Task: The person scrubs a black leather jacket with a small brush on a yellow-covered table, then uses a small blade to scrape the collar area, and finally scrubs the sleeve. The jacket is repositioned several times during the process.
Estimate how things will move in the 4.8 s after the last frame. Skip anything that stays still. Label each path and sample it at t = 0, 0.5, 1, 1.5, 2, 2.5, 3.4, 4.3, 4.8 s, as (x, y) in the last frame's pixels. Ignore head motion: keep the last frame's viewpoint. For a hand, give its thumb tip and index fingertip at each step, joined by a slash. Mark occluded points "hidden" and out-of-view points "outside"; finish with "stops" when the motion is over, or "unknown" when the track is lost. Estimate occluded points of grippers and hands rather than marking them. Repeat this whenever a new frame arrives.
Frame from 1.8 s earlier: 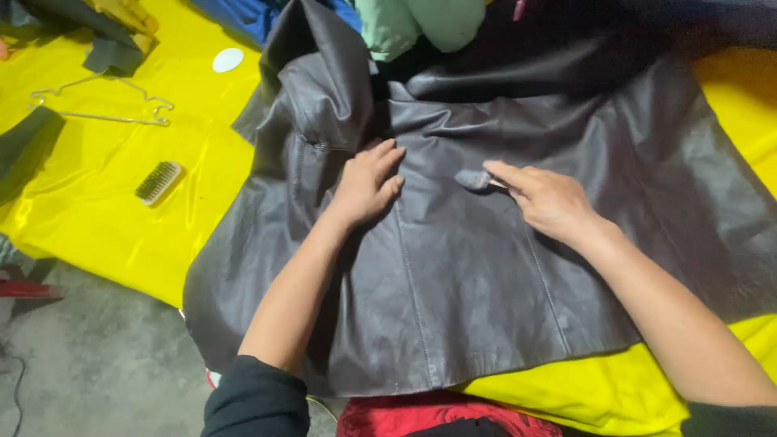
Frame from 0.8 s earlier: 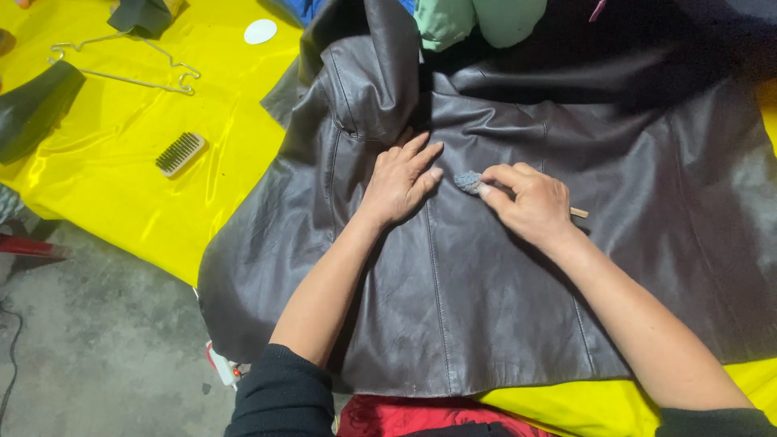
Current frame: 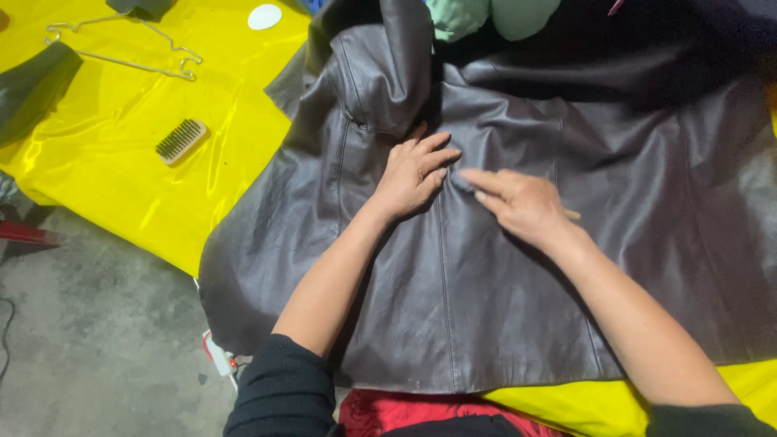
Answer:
small brush with grey head and thin wooden handle: (472, 186) (454, 199) (490, 272) (504, 262) (548, 283) (556, 190) (520, 269) (507, 316) (499, 379)
left hand: (445, 172)/(460, 155) (435, 162)/(449, 129) (456, 180)/(458, 142) (458, 197)/(455, 141) (459, 198)/(456, 139) (480, 181)/(472, 137) (459, 165)/(470, 137) (477, 176)/(470, 134) (478, 177)/(470, 135)
right hand: (481, 196)/(467, 176) (455, 207)/(444, 187) (496, 280)/(483, 258) (513, 275)/(497, 254) (560, 298)/(541, 273) (554, 197)/(553, 175) (527, 279)/(503, 260) (515, 332)/(496, 305) (508, 387)/(485, 373)

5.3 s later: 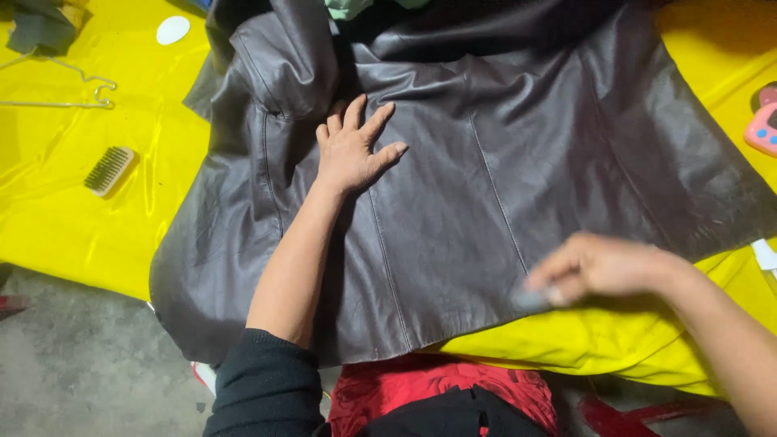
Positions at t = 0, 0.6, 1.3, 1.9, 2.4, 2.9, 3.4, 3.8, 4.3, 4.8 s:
small brush with grey head and thin wooden handle: (538, 294) (473, 180) (526, 184) (494, 153) (603, 112) (567, 174) (556, 184) (595, 230) (640, 241) (601, 295)
left hand: (405, 146)/(391, 107) (404, 149)/(390, 109) (462, 168)/(462, 126) (462, 172)/(457, 126) stops
right hand: (557, 301)/(525, 290) (478, 189)/(468, 169) (531, 197)/(520, 175) (496, 164)/(484, 141) (611, 120)/(600, 104) (578, 181)/(557, 170) (560, 196)/(551, 176) (615, 234)/(587, 225) (657, 252)/(626, 244) (619, 304)/(589, 289)

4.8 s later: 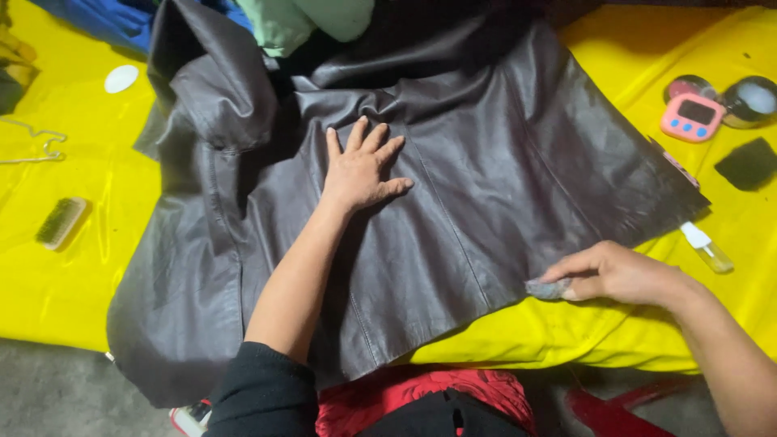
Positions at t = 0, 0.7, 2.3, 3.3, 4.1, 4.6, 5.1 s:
black leather jacket: (391, 170) (391, 170) (391, 170) (391, 170) (395, 159) (400, 176) (420, 208)
small brush with grey head and thin wooden handle: (555, 288) (583, 251) (722, 105) hidden hidden hidden hidden
left hand: (411, 183)/(400, 137) (409, 185)/(400, 141) (347, 168)/(336, 141) (337, 211)/(316, 168) (324, 209)/(323, 187) (318, 217)/(304, 205) (359, 280)/(329, 278)
right hand: (571, 295)/(544, 283) (599, 275)/(584, 248) (722, 111)/(728, 103) (624, 89)/(626, 99) (464, 207)/(458, 156) (517, 160)/(529, 160) (522, 213)/(539, 200)

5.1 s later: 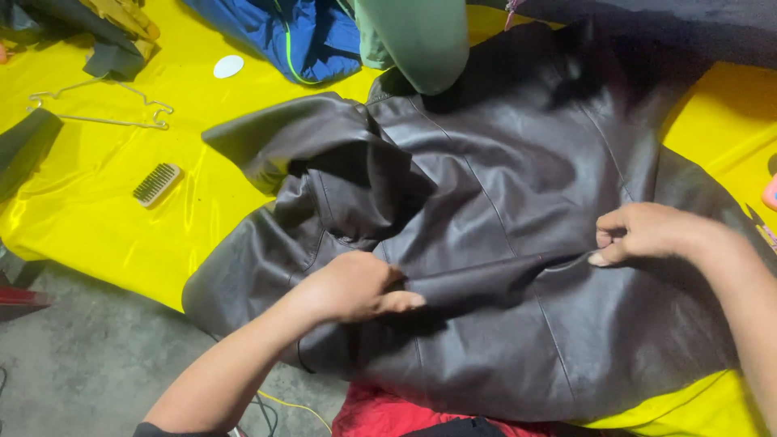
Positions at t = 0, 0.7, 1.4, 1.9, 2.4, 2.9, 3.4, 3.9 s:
small brush with grey head and thin wooden handle: hidden hidden hidden outside (743, 181) (625, 154) (453, 167) (417, 176)
left hand: (423, 299)/(390, 290) (405, 225)/(364, 172) (414, 201)/(392, 156) (415, 198)/(390, 155) (415, 197)/(397, 158) (412, 194)/(396, 157) (380, 183)/(377, 149) (357, 169)/(354, 139)
right hand: (594, 262)/(615, 252) (510, 156)/(537, 114) (439, 311)/(417, 280) (553, 230)/(549, 204) outside (632, 171)/(630, 141) (470, 175)/(453, 157) (429, 184)/(417, 166)

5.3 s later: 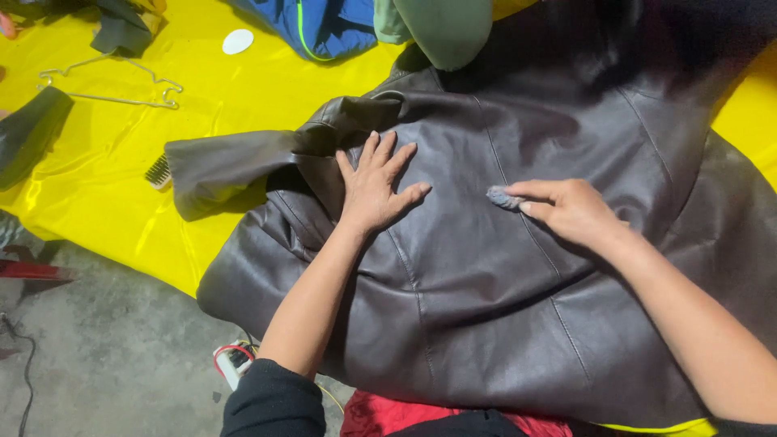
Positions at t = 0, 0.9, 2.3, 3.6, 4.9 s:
small brush with grey head and thin wooden handle: (511, 200) (511, 183) (568, 112) (584, 215) (644, 122)
right hand: (522, 207)/(508, 191) (518, 193)/(505, 175) (587, 128)/(572, 113) (602, 233)/(575, 203) (656, 138)/(639, 115)

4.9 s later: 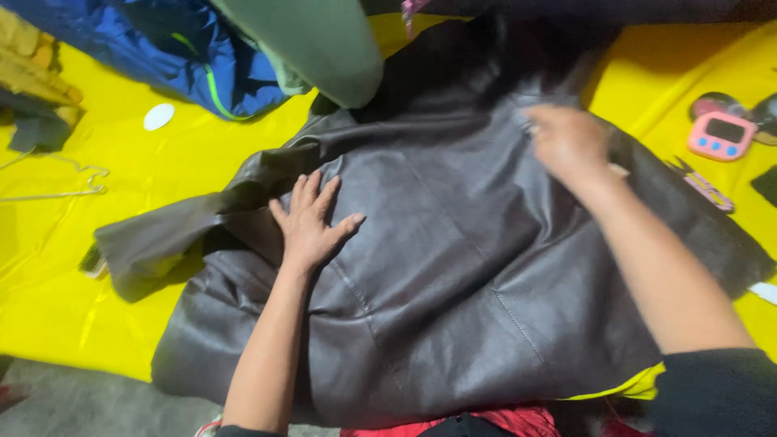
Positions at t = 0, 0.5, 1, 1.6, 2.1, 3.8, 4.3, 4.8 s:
black leather jacket: (449, 233) (449, 233) (450, 233) (452, 237) (471, 259) (470, 247) stops
small brush with grey head and thin wooden handle: (529, 121) hidden hidden hidden hidden outside hidden hidden
left hand: (362, 218)/(338, 180) (359, 214)/(345, 183) (349, 212)/(346, 198) (374, 244)/(365, 226) (381, 289)/(362, 246) (370, 292)/(358, 257) (374, 291)/(362, 256) (386, 298)/(376, 265)

